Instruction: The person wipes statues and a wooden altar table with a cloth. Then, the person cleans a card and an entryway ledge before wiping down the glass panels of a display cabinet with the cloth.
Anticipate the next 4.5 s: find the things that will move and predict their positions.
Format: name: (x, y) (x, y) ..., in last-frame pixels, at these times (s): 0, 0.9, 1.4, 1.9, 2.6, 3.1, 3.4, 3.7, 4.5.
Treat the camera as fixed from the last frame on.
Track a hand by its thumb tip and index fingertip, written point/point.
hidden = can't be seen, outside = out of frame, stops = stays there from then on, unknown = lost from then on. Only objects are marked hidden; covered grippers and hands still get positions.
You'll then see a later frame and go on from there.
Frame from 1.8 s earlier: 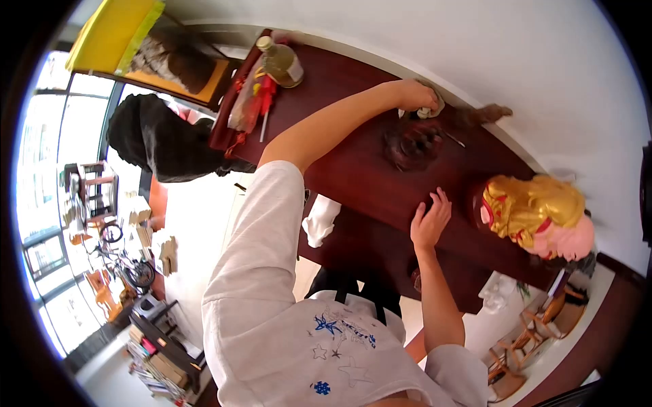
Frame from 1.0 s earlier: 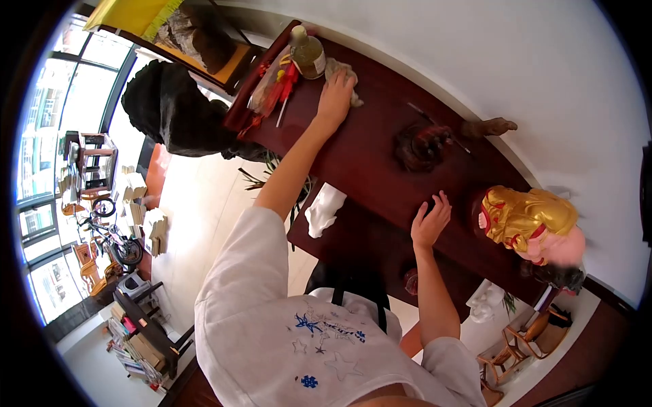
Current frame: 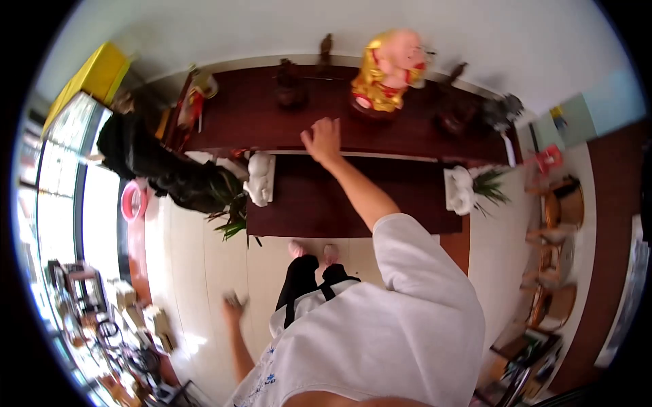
beige cleaning cloth: (234, 299) (187, 274) (374, 368) (450, 372) (513, 377) (530, 380) (524, 375) (535, 396) outside
left hand: (247, 297)/(229, 288) (190, 269)/(187, 261) (379, 379)/(385, 377) (438, 373)/(446, 365) (515, 375)/(512, 373) (537, 375)/(534, 375) (529, 375)/(526, 375) (540, 391)/(539, 393) outside
right hand: (305, 132)/(315, 126) (329, 336)/(328, 335) (391, 350)/(386, 343) (459, 369)/(463, 362) (513, 380)/(512, 383) (532, 380)/(529, 380) (524, 379)/(519, 381) (534, 397)/(531, 401) outside

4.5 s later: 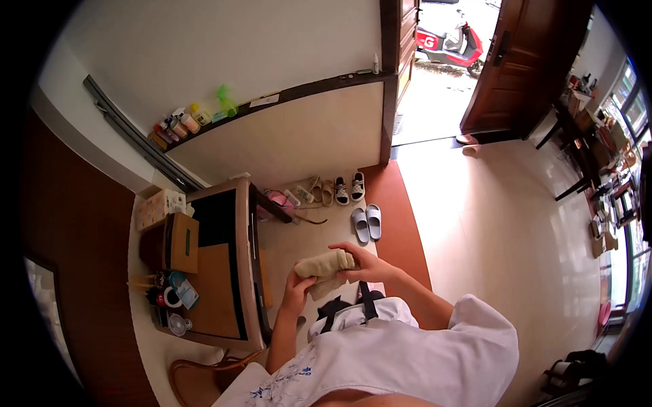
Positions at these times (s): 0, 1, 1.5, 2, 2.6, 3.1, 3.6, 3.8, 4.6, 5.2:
beige cleaning cloth: (325, 269) (376, 108) (373, 82) (320, 54) (300, 67) (341, 68) (313, 78) (333, 72) (290, 81) (294, 86)
black card with a red-edged label: (346, 76) (346, 76) (343, 77) (323, 74) (302, 86) (293, 76) (287, 69) (281, 71) (275, 76) (274, 93)
left hand: (313, 279)/(313, 264) (341, 83)/(338, 75) (337, 75)/(336, 72) (321, 68)/(323, 70) (295, 75)/(304, 72) (279, 71)/(293, 66) (275, 65)/(287, 58) (269, 67)/(280, 60) (263, 73)/(274, 66) (264, 89)/(273, 85)
right hand: (341, 275)/(330, 252) (376, 107)/(379, 106) (372, 79)/(375, 80) (326, 58)/(324, 52) (301, 72)/(302, 66) (338, 71)/(342, 68) (314, 83)/(313, 77) (333, 77)/(333, 72) (290, 87)/(290, 83) (293, 84)/(294, 83)

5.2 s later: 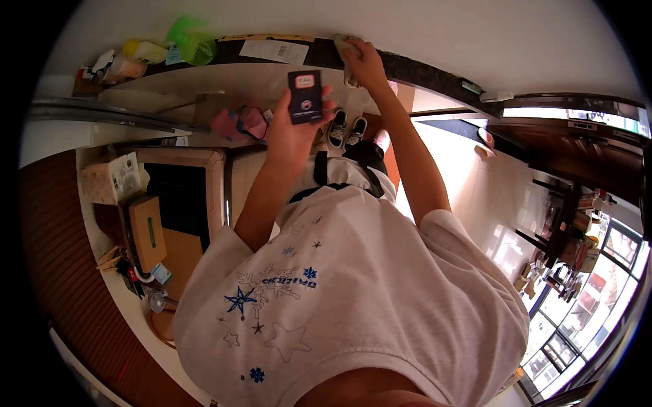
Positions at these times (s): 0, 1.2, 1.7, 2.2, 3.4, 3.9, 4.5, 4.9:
beige cleaning cloth: (347, 53) (421, 74) (426, 195) (487, 168) (494, 101) (469, 112) (470, 189) (467, 222)
black card with a red-edged label: (306, 97) (366, 85) (401, 77) (427, 72) stops
small white spray bottle: (496, 96) (496, 96) (496, 96) (496, 96) (443, 129) (470, 106) (483, 108) (473, 81)
small flat green packet: (472, 86) (472, 86) (472, 86) (479, 92) (427, 109) (456, 83) (473, 89) (473, 89)
left hand: (283, 92)/(310, 83) (365, 77)/(380, 78) (439, 87)/(441, 75) (497, 107)/(500, 92) (449, 121)/(448, 122) (473, 99)/(476, 100) (486, 101)/(486, 99) (483, 88)/(472, 73)
right hand: (347, 50)/(350, 42) (417, 80)/(422, 71) (429, 193)/(434, 188) (487, 169)/(491, 165) (484, 103)/(487, 97) (473, 124)/(470, 118) (486, 195)/(485, 190) (469, 208)/(466, 206)

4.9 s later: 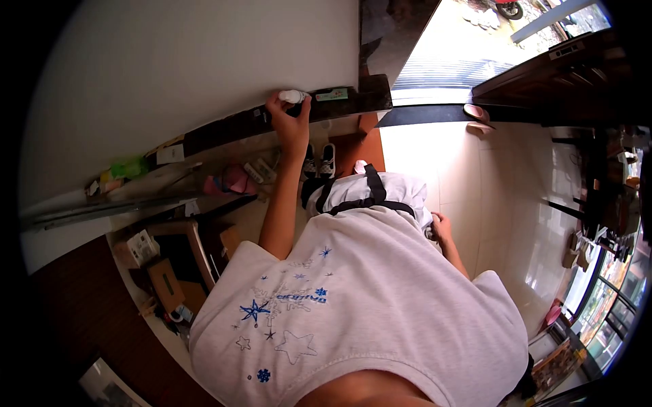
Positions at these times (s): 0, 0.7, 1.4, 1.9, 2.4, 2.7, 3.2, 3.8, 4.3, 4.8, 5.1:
beige cleaning cloth: (432, 233) (402, 267) (460, 311) (496, 337) (466, 307) (489, 314) (543, 318) (547, 314) (562, 325) (568, 327) (571, 328)
small white spray bottle: (292, 98) (316, 87) hidden hidden hidden hidden hidden hidden hidden hidden hidden
left hand: (308, 97)/(284, 91) (330, 118)/(316, 108) unknown
right hand: (430, 217)/(429, 213) (406, 260)/(408, 256) (390, 293)/(388, 289) (498, 345)/(499, 341) (470, 314)/(467, 308) (491, 318)/(489, 314) (544, 321)/(542, 319) (546, 318)/(544, 317) (562, 327)/(560, 326) (567, 328)/(566, 326) (567, 324)/(564, 324)

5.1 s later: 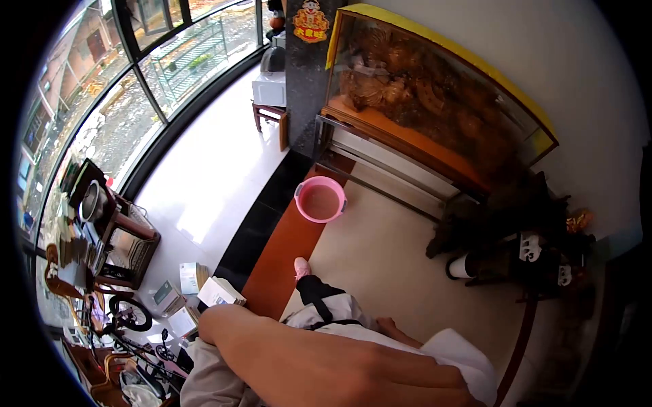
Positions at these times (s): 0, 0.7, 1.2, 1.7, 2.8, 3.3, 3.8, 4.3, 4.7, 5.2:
beige cleaning cloth: (375, 314) (304, 188) (327, 69) (338, 51) (332, 67) (360, 54) (354, 22) (449, 62) (432, 49) (556, 143)
left hand: outside (197, 15)/(210, 7) (244, 61)/(251, 65) (236, 94)/(238, 98) (226, 103)/(226, 108) (233, 92)/(234, 97) (244, 134)/(245, 139) (228, 149)/(229, 154) (387, 36)/(391, 28) (420, 37)/(413, 27)
right hand: (374, 319)/(376, 320) (308, 177)/(311, 183) (328, 67)/(337, 71) (337, 52)/(344, 49) (336, 66)/(342, 67) (361, 54)/(368, 56) (355, 28)/(355, 23) (447, 60)/(455, 60) (433, 60)/(434, 56) (554, 143)/(558, 144)

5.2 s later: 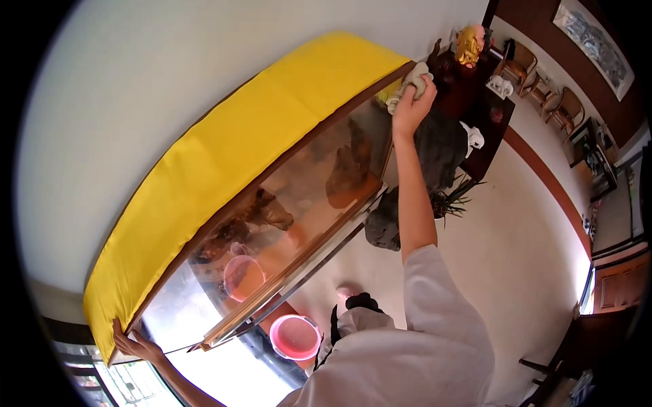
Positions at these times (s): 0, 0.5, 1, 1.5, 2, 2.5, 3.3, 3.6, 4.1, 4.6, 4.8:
beige cleaning cloth: (411, 85) (358, 132) (382, 128) (358, 201) (297, 209) (262, 206) (241, 274) (225, 274) (254, 293) hidden hidden
left hand: (130, 331)/(113, 320) (127, 332)/(112, 321) (126, 332)/(111, 322) (126, 332)/(112, 321) (127, 331)/(114, 321) (128, 328)/(115, 320) (129, 326)/(117, 322) (129, 326)/(117, 322) (135, 334)/(119, 330) (166, 375)/(141, 374) (276, 405)/(263, 402)
right hand: (407, 92)/(416, 81) (346, 152)/(356, 139) (372, 140)/(385, 129) (359, 193)/(369, 188) (302, 222)/(295, 220) (269, 220)/(258, 224) (257, 275)/(245, 279) (244, 277)/(235, 282) (259, 292)/(256, 294) (209, 324)/(202, 329) (284, 300)/(277, 296)

